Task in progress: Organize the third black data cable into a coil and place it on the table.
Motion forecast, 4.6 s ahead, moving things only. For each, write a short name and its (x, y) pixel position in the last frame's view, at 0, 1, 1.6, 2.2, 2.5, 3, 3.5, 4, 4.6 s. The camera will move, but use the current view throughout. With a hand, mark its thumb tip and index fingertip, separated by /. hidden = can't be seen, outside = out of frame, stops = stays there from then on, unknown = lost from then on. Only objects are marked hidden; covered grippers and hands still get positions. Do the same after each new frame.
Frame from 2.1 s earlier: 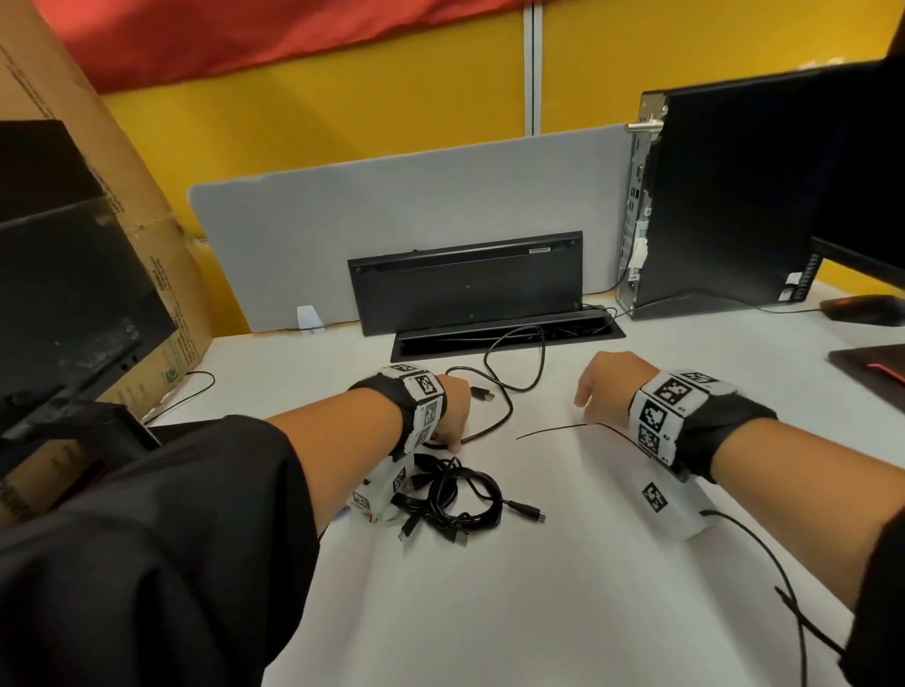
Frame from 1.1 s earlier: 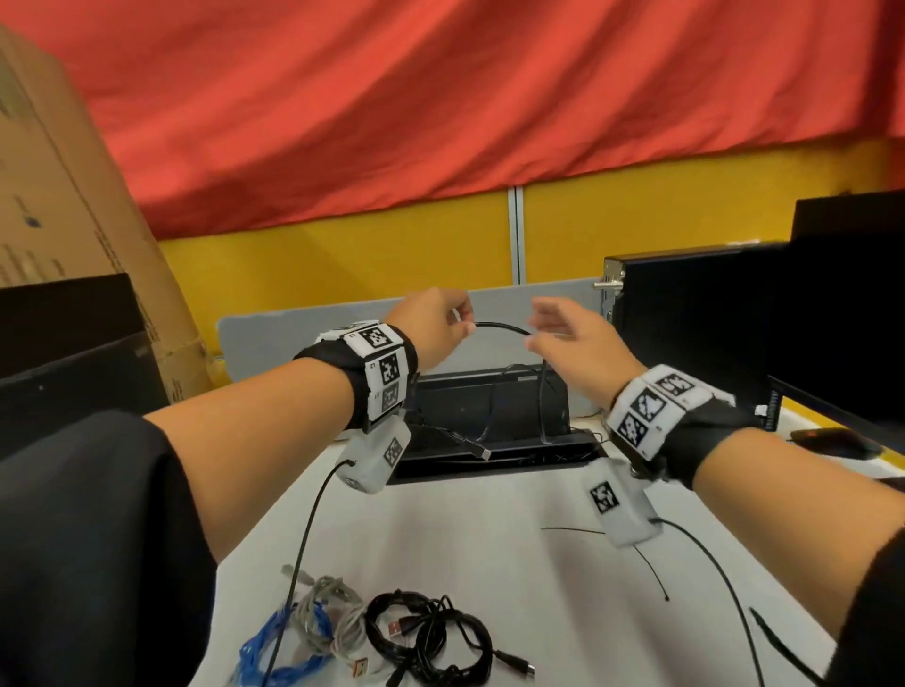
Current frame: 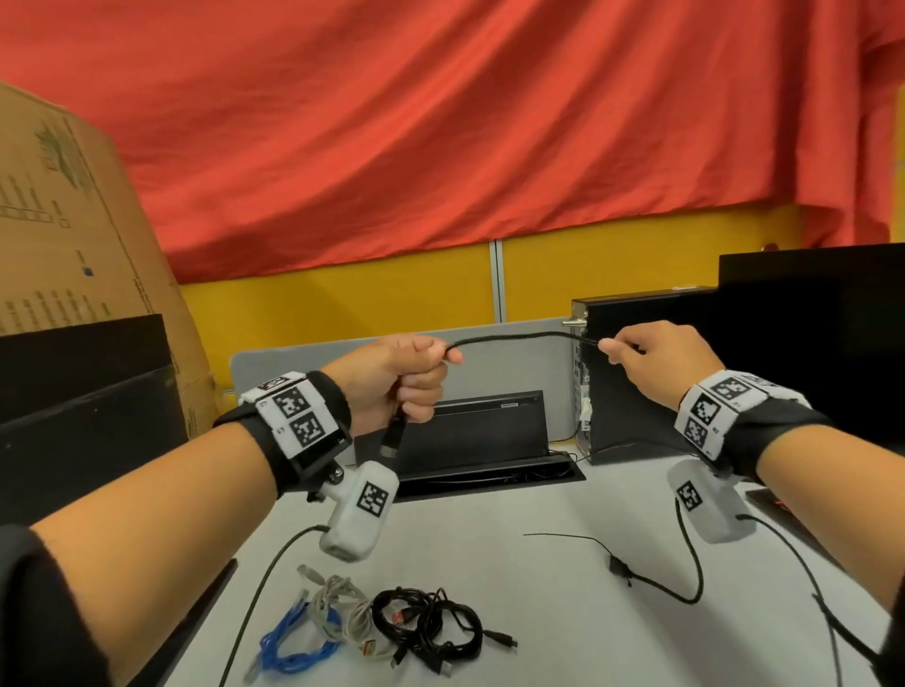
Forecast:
long black data cable: (520, 336) (486, 426) (479, 415) (477, 463) (487, 461) (471, 460) (467, 454) (492, 452) (491, 480)
left hand: (448, 350)/(462, 361) (487, 426)/(520, 433) (474, 377)/(498, 384) (487, 433)/(497, 447) (483, 453)/(503, 476) (484, 411)/(511, 421) (478, 442)/(485, 456) (488, 457)/(507, 490) (489, 449)/(481, 493)
right hand: (602, 337)/(617, 366) (498, 410)/(509, 429) (504, 460)/(502, 475) (488, 475)/(506, 492) (522, 440)/(518, 453) (500, 488)/(486, 507) (473, 501)/(477, 530) (533, 409)/(504, 420) (503, 464)/(481, 457)

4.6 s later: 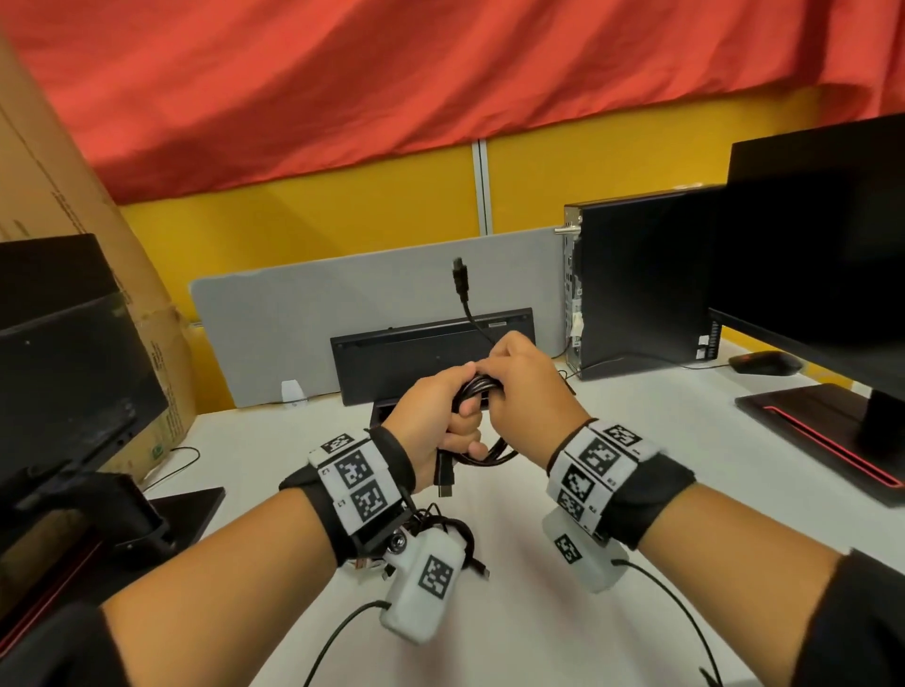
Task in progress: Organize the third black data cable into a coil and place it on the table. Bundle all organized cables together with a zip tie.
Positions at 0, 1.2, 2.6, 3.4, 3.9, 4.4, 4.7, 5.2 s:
long black data cable: (478, 397) (464, 405) (472, 410) (463, 417) (450, 410) (459, 376) (458, 371) (416, 344)
black zip tie: (561, 447) (561, 447) (561, 447) (561, 447) (561, 447) (561, 447) (537, 421) (441, 343)
left hand: (475, 364)/(467, 410) (457, 342)/(446, 379) (454, 352)/(477, 383) (428, 367)/(442, 397) (431, 380)/(444, 390) (435, 359)/(453, 370) (435, 352)/(451, 366) (393, 334)/(414, 343)
right hand: (492, 380)/(467, 374) (494, 380)/(469, 388) (485, 393)/(460, 388) (470, 459)/(464, 402) (582, 434)/(592, 429) (587, 449)/(590, 444) (566, 436)/(576, 436) (475, 376)/(478, 382)

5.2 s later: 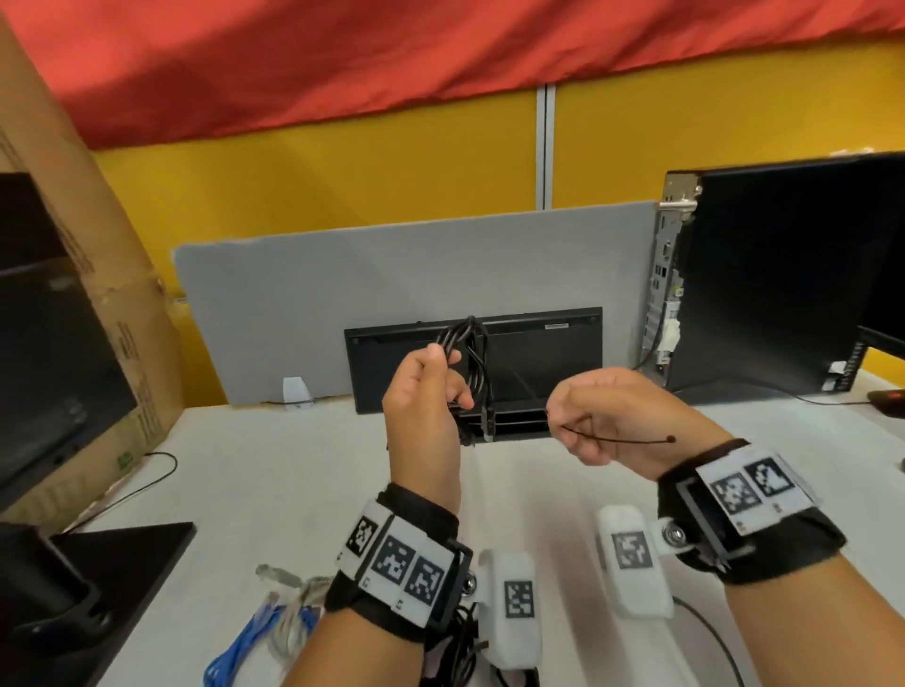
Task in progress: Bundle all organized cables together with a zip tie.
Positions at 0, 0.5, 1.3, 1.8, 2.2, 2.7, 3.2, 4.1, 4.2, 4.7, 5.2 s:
long black data cable: (467, 363) (499, 391) (468, 396) (516, 404) (537, 470) (543, 480) (546, 477) (584, 572) (595, 595) (665, 663) (657, 660)
black zip tie: (580, 432) (586, 433) (539, 369) (578, 343) (566, 396) (531, 417) (528, 410) (570, 482) (577, 500) (586, 531) (584, 514)
small coiled black cable: outside outside outside outside outside outside outside outside outside (527, 572) (577, 593)
left hand: (432, 345)/(464, 360) (452, 364)/(496, 391) (427, 364)/(459, 384) (480, 369)/(512, 396) (502, 386)/(533, 401) (509, 387)/(524, 394) (522, 387)/(533, 384) (515, 647)/(477, 596) (503, 657)/(474, 598) (498, 493)/(482, 509) (526, 466)/(532, 479)
right hand: (551, 416)/(559, 430) (566, 427)/(591, 432) (558, 395)/(524, 370) (587, 333)/(559, 329) (571, 359)/(552, 357) (555, 385)/(548, 389) (533, 413)/(526, 409) (566, 459)/(567, 470) (572, 479)/(576, 494) (599, 544)/(618, 585) (590, 539)/(605, 583)

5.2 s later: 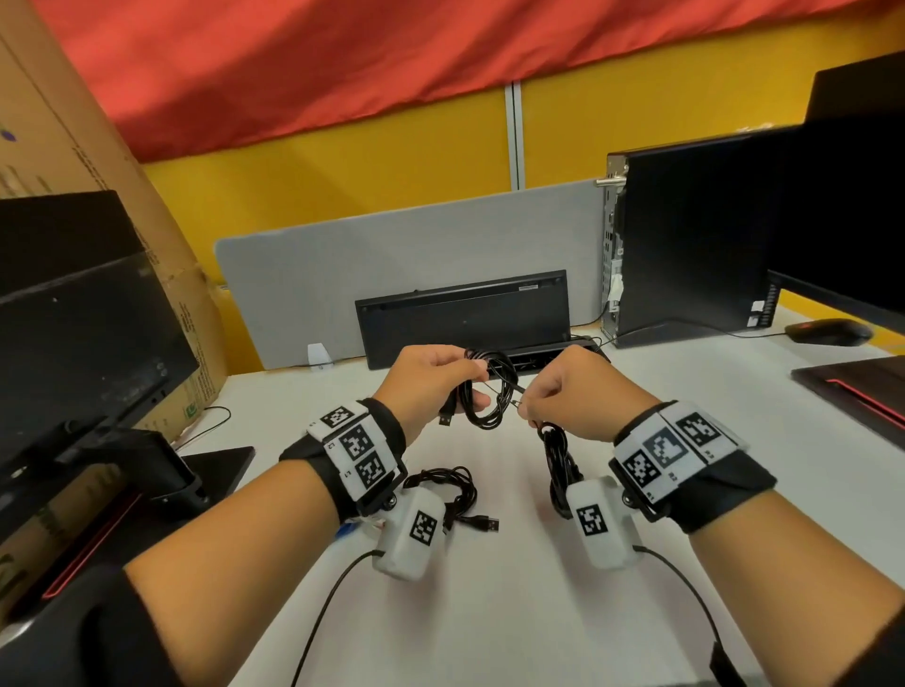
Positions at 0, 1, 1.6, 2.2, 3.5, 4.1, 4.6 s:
long black data cable: (559, 465) (537, 448) (543, 443) (567, 459) (564, 473) (542, 470) (551, 474)
black zip tie: (520, 392) (502, 389) (518, 374) (525, 393) (503, 422) (493, 414) (489, 437)
small coiled black cable: (485, 390) (507, 439) (510, 437) (525, 457) (524, 486) (498, 477) (519, 483)
coiled black USB cable: (450, 493) (450, 493) (450, 493) (450, 493) (496, 405) (488, 398) (496, 466)
left hand: (480, 362)/(485, 371) (495, 347)/(502, 325) (517, 338)/(506, 292) (440, 455)/(443, 467) (493, 406)/(500, 403) (486, 397)/(496, 400) (477, 391)/(489, 393)
right hand: (522, 405)/(527, 423) (518, 383)/(516, 384) (519, 375)/(511, 367) (527, 386)/(521, 400) (511, 427)/(520, 452) (494, 415)/(496, 435) (521, 402)/(517, 407)

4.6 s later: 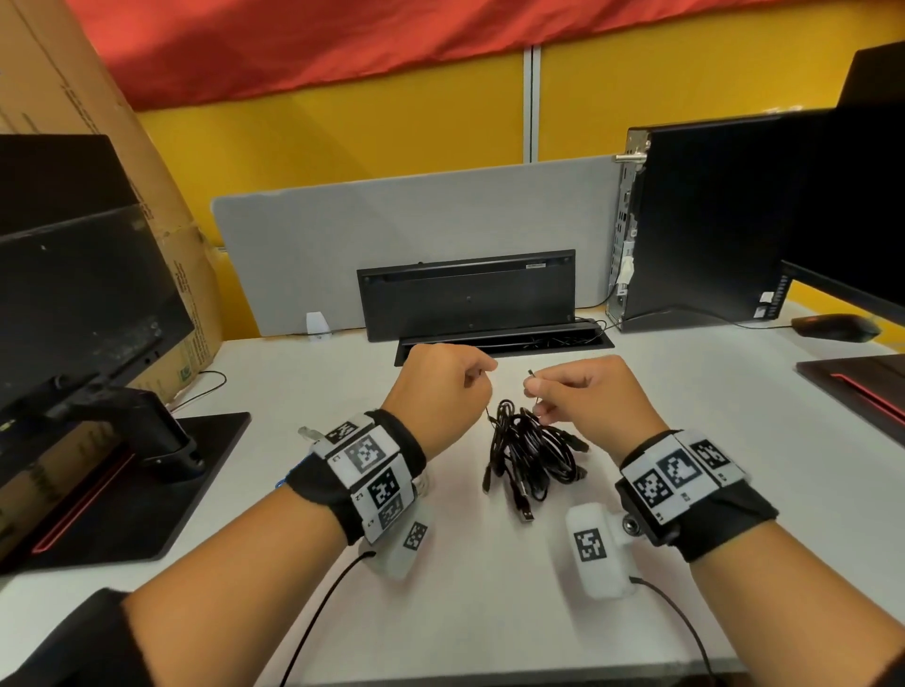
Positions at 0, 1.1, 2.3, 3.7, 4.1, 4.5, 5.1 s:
long black data cable: (556, 453) (551, 458) (541, 468) (542, 474) (539, 471) (533, 472) (525, 475)
black zip tie: (495, 414) (513, 379) (491, 403) (475, 415) (498, 394) (498, 388) (486, 395)
small coiled black cable: (526, 460) (515, 457) (511, 474) (510, 477) (499, 472) (502, 471) (495, 481)
coiled black USB cable: (505, 442) (496, 449) (484, 475) (487, 467) (482, 463) (484, 467) (472, 488)
coiled white USB cable: hidden hidden (475, 375) (470, 444) (486, 426) (476, 445) (466, 458)
left hand: (486, 366)/(497, 369) (500, 347)/(510, 338) (460, 375)/(474, 380) (472, 384)/(479, 361) (499, 369)/(502, 311) (503, 372)/(509, 312) (397, 402)/(390, 415)
right hand: (529, 380)/(525, 385) (512, 387)/(505, 385) (490, 414)/(491, 429) (509, 399)/(506, 399) (502, 401)/(493, 399) (494, 402)/(487, 408) (484, 405)/(478, 408)

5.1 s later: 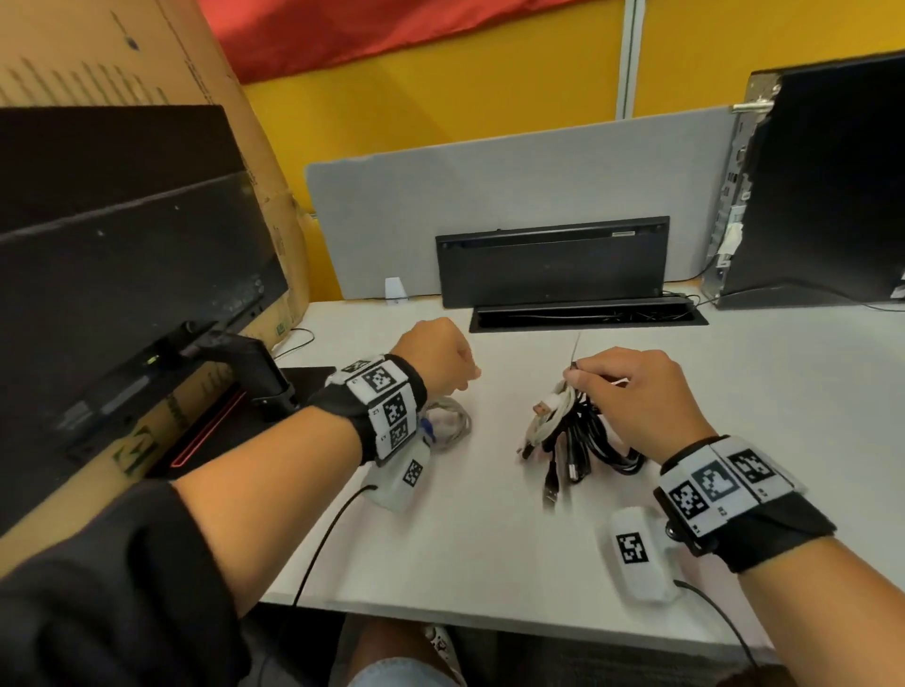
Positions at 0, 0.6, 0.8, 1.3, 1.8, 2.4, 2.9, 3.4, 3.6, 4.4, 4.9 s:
long black data cable: (611, 443) (598, 443) (587, 451) (573, 455) (575, 452) (584, 438) (581, 437) (590, 440) (605, 436) (615, 447) (607, 435)
black zip tie: (574, 360) (554, 361) (535, 370) (523, 385) (529, 381) (557, 373) (548, 378) (540, 388) (550, 383) (574, 364) (566, 362)
small coiled black cable: (578, 446) (569, 446) (562, 451) (551, 455) (549, 453) (549, 437) (549, 436) (566, 433) (585, 431) (597, 440) (595, 436)
coiled black USB cable: (560, 448) (548, 443) (541, 444) (528, 447) (526, 446) (531, 427) (534, 426) (553, 433) (568, 426) (582, 439) (584, 436)
coiled white USB cable: (549, 421) (535, 422) (519, 429) (506, 436) (504, 435) (505, 412) (511, 414) (521, 448) (538, 448) (557, 443) (549, 446)
coiled grey network cable: (447, 422) (462, 374) (477, 370) (506, 381) (515, 380) (511, 376) (502, 396) (527, 413) (519, 418) (548, 409) (539, 407)
left hand: (480, 362)/(473, 375) (463, 382)/(456, 396) (471, 350)/(490, 359) (506, 366)/(524, 354) (513, 361)/(523, 359) (498, 351)/(501, 362) (509, 333)/(509, 346) (532, 357)/(531, 369) (534, 356)/(532, 370) (584, 345)/(577, 358) (459, 354)/(452, 366)
right hand: (571, 370)/(564, 373) (554, 372)/(548, 380) (537, 380)/(532, 391) (516, 386)/(513, 395) (519, 384)/(509, 393) (560, 370)/(557, 381) (554, 376)/(550, 381) (564, 369)/(558, 378) (571, 357)/(564, 362) (573, 379)/(566, 376) (565, 375)/(558, 378)

